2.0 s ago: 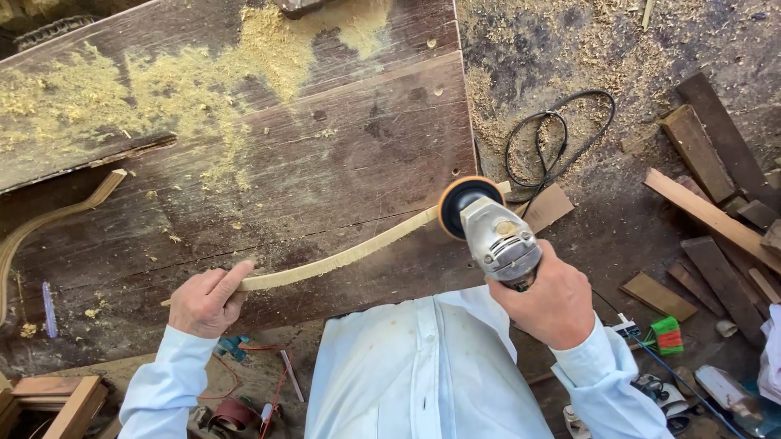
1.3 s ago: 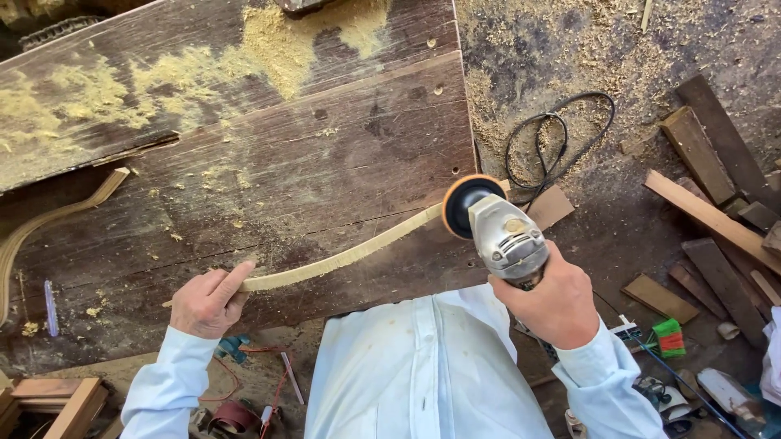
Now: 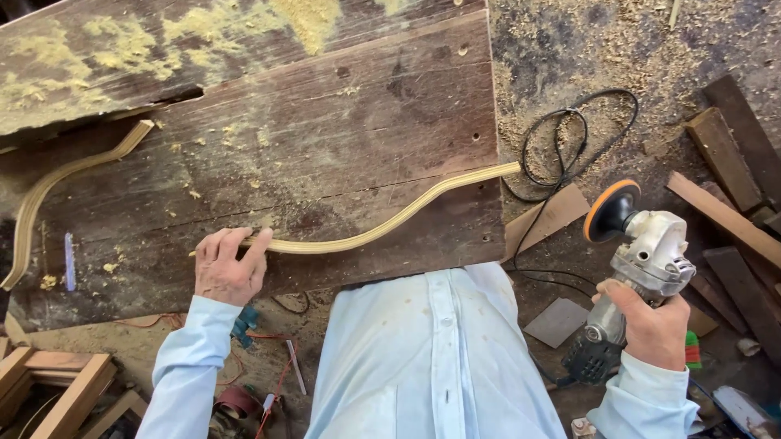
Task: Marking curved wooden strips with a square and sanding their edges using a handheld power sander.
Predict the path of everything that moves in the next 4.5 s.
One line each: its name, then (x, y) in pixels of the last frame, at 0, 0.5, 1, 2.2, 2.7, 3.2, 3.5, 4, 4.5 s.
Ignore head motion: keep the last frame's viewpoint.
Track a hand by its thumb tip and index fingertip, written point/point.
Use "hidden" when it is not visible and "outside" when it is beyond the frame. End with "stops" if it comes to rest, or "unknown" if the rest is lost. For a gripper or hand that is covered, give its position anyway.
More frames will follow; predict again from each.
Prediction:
curved wooden strip: (361, 239) (361, 238) (466, 174) (492, 154) (501, 141) stops
angle grinder with orange sanding disc: (635, 280) (621, 293) (654, 305) (730, 211) (590, 171) (570, 173) stops
left hand: (257, 248)/(267, 232) (290, 253)/(293, 239) (395, 236)/(406, 224) (477, 197)/(479, 170) (487, 194)/(494, 158) stops
right hand: (605, 282)/(616, 279) (596, 296)/(602, 291) (634, 303)/(631, 298) (740, 195)/(696, 188) (594, 151)/(552, 159) (568, 154)/(535, 165) (568, 155)/(533, 166) (573, 152)/(538, 160) (574, 157)/(540, 164)

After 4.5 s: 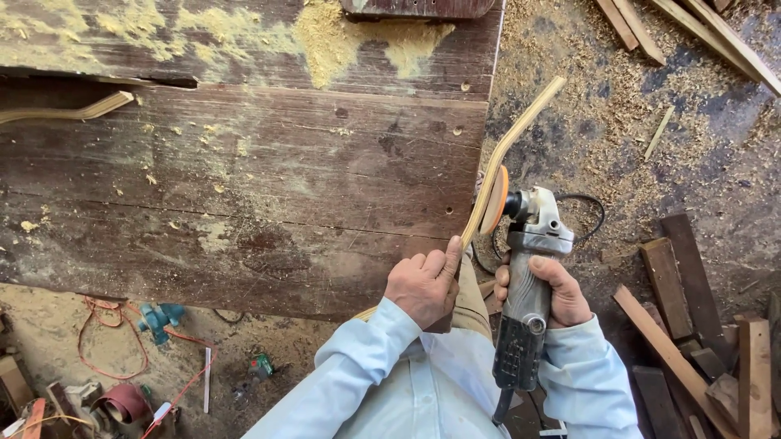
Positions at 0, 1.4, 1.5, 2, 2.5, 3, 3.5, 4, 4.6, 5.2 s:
curved wooden strip: (471, 228) (470, 228) (470, 229) (470, 228) (471, 227) (471, 227) (471, 234) (463, 198) (476, 194) (477, 176)
angle grinder with orange sanding disc: (530, 278) (522, 295) (521, 289) (529, 264) (532, 264) (530, 265) (557, 294) (564, 289) (558, 268) (563, 246)
left hand: (448, 274)/(463, 237) (448, 272)/(462, 236) (447, 272)/(460, 237) (447, 273)/(462, 237) (448, 272)/(462, 236) (448, 272)/(461, 236) (439, 281)/(452, 254) (427, 259)/(440, 234) (443, 256)/(456, 230) (445, 244)/(459, 212)
right hand: (532, 260)/(501, 256) (523, 283)/(493, 278) (524, 278)/(493, 272) (534, 249)/(503, 243) (537, 250)/(506, 245) (537, 253)/(506, 247) (562, 283)/(530, 274) (569, 278)/(539, 271) (561, 255)/(532, 257) (564, 230)/(532, 230)

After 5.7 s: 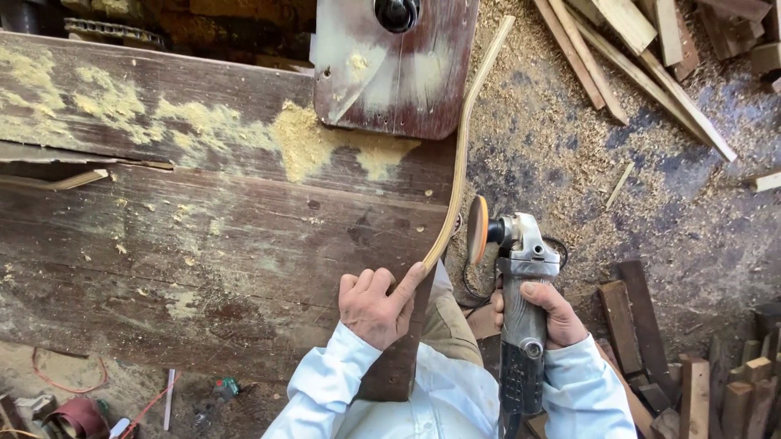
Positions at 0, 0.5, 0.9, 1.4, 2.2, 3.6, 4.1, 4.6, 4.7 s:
curved wooden strip: (448, 226) (446, 229) (449, 205) (453, 190) (455, 169) (457, 192) (450, 190) (455, 181) (455, 180)
angle grinder with orange sanding disc: (525, 302) (538, 283) (538, 260) (530, 238) (533, 227) (531, 258) (512, 238) (514, 244) (519, 241)
left hand: (410, 288)/(426, 265) (411, 284)/(425, 261) (408, 263)/(425, 239) (409, 260)/(425, 234) (404, 242)/(422, 213) (414, 253)/(428, 229) stops
right hand: (523, 288)/(496, 286) (540, 265)/(506, 266) (539, 242)/(507, 247) (528, 222)/(497, 224) (534, 211)/(503, 211) (532, 241)/(502, 240) (506, 221)/(484, 219) (507, 228)/(483, 227) (512, 225)/(487, 223)

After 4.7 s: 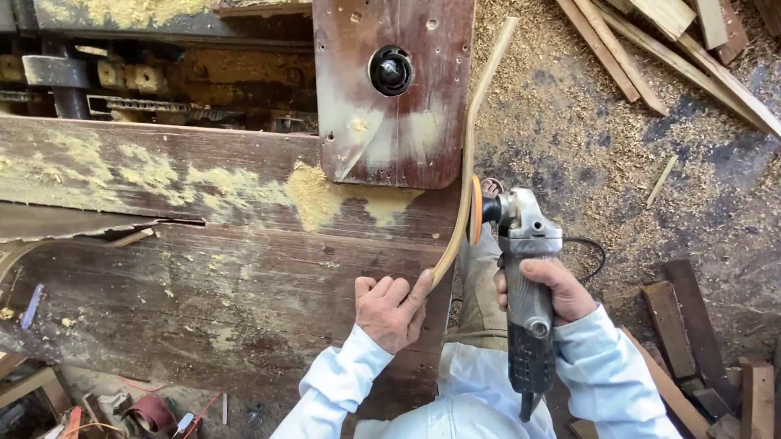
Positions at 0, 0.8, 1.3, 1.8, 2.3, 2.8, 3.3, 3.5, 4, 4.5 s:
angle grinder with orange sanding disc: (530, 280) (534, 271) (528, 287) (533, 277) (533, 269) (522, 297) (521, 296) (519, 298) (525, 285) (530, 276)
right hand: (521, 265)/(497, 260) (530, 256)/(500, 254) (522, 272)/(497, 269) (529, 268)/(502, 261) (530, 254)/(500, 252) (520, 284)/(493, 280) (522, 281)/(493, 277) (520, 283)/(491, 280) (523, 273)/(497, 270) (529, 262)/(503, 260)

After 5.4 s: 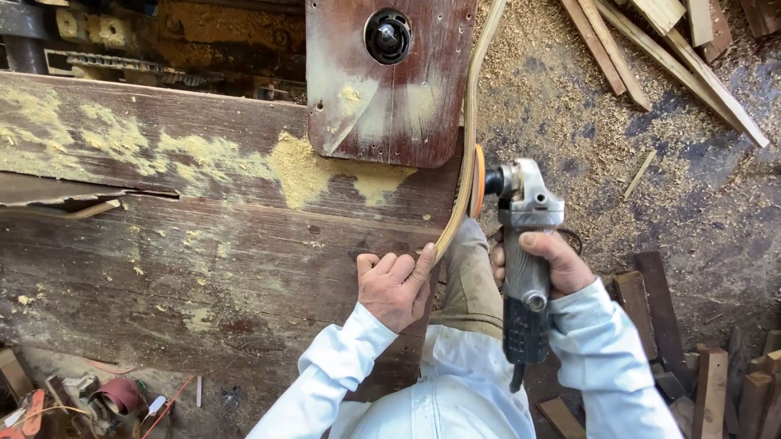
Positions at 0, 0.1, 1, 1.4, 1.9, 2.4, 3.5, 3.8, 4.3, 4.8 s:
curved wooden strip: (463, 199) (461, 202) (470, 222) (465, 224) (406, 274) (404, 300) (421, 256) (450, 279) (454, 304) (452, 309)
angle grinder with orange sanding disc: (527, 251) (520, 267) (519, 301) (542, 311) (586, 360) (581, 376) (659, 322) (647, 351) (579, 367) (568, 389)
left hand: (423, 273)/(439, 246) (421, 274)/(438, 248) (431, 289)/(441, 267) (434, 297)/(441, 272) (390, 336)/(393, 316) (388, 362)/(383, 340) (390, 230)/(395, 223) (413, 257)/(415, 246) (437, 288)/(408, 266) (437, 295)/(410, 267)
right hand: (523, 242)/(495, 236) (516, 255)/(491, 249) (521, 290)/(493, 279) (550, 297)/(516, 283) (592, 355)/(563, 328) (594, 370)/(564, 344) (660, 315)/(625, 303) (645, 343)/(614, 324) (568, 360)/(547, 351) (557, 379)/(542, 376)

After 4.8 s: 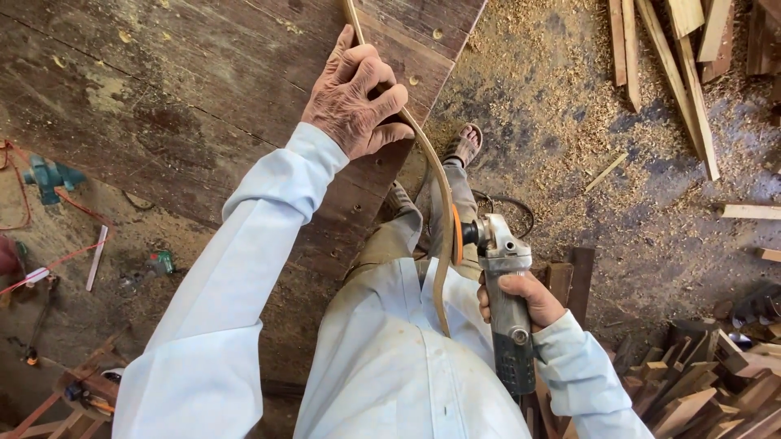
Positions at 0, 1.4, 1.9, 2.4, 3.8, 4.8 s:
angle grinder with orange sanding disc: (506, 295) (515, 264) (522, 255) (527, 244) (522, 264) (502, 291)
right hand: (500, 282)/(484, 282) (504, 254)/(490, 254) (510, 246)/(496, 247) (514, 236)/(496, 229) (511, 256)/(494, 243) (494, 281)/(480, 277)

